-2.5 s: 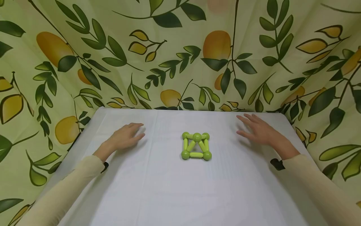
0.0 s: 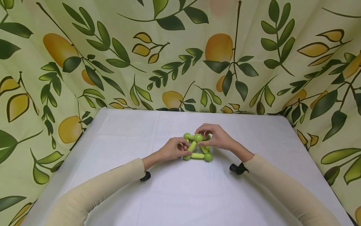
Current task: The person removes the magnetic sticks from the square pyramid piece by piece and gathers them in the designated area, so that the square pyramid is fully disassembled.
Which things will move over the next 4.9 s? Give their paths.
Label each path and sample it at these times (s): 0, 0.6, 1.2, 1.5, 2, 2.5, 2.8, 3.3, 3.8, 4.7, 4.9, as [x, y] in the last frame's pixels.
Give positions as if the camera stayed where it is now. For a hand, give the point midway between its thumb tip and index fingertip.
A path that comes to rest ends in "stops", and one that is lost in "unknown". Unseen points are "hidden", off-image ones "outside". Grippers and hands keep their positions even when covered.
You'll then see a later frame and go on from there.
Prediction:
green magnetic ball: [199, 138] [198, 138] [198, 138] [198, 137] [197, 136] [198, 135] [201, 126] [203, 130] [204, 130] [210, 127] [218, 124]
lime green magnetic stick: [204, 149] [204, 149] [204, 149] [204, 149] [204, 149] [203, 147] [204, 139] [205, 141] [205, 142] [206, 139] [205, 138]
right hand: [199, 141] [198, 140] [198, 141] [198, 140] [197, 139] [198, 138] [202, 132] [205, 133] [205, 133] [211, 129] [219, 127]

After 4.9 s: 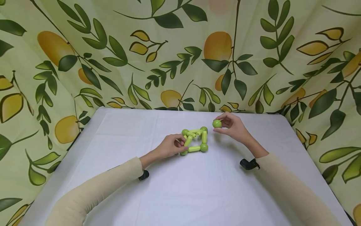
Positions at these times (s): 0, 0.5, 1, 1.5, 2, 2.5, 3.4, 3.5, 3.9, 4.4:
green magnetic ball: [217, 124] [232, 126] [227, 119] [223, 118] stops
right hand: [218, 126] [234, 127] [230, 119] [226, 118] [230, 116] [233, 121] [206, 142] stops

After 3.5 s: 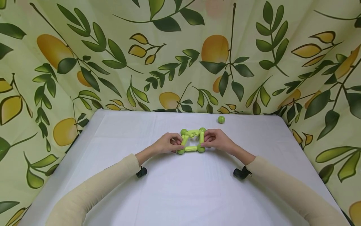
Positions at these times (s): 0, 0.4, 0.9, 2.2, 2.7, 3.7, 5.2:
lime green magnetic stick: [201, 138] [201, 138] [202, 139] [202, 139] [207, 134] [237, 129] [242, 122]
right hand: [204, 143] [203, 143] [203, 144] [203, 144] [208, 138] [240, 133] [246, 123]

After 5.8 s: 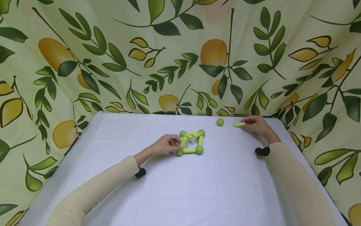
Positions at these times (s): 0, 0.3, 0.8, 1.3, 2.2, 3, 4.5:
right hand: [245, 125] [245, 125] [247, 125] [250, 124] [233, 134] [212, 135] [200, 136]

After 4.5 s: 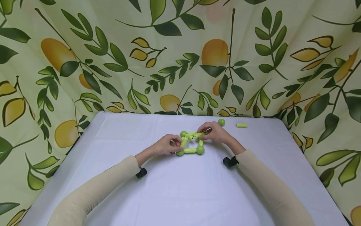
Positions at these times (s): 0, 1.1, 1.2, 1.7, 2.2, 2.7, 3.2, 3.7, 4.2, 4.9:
lime green magnetic stick: [197, 135] [199, 130] [199, 130] [200, 129] [200, 128] [200, 126] [202, 126] [203, 124] [213, 122] [238, 131]
right hand: [200, 137] [200, 132] [200, 132] [201, 132] [202, 131] [201, 130] [202, 129] [205, 126] [216, 126] [242, 130]

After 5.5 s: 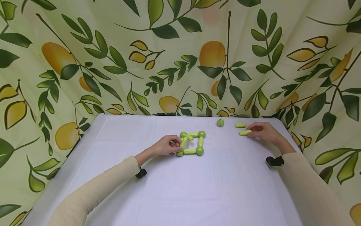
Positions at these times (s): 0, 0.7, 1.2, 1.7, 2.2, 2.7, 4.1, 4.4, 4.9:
right hand: [250, 133] [248, 133] [250, 131] [244, 130] [225, 134] [211, 134] [194, 136] [193, 138] [188, 142]

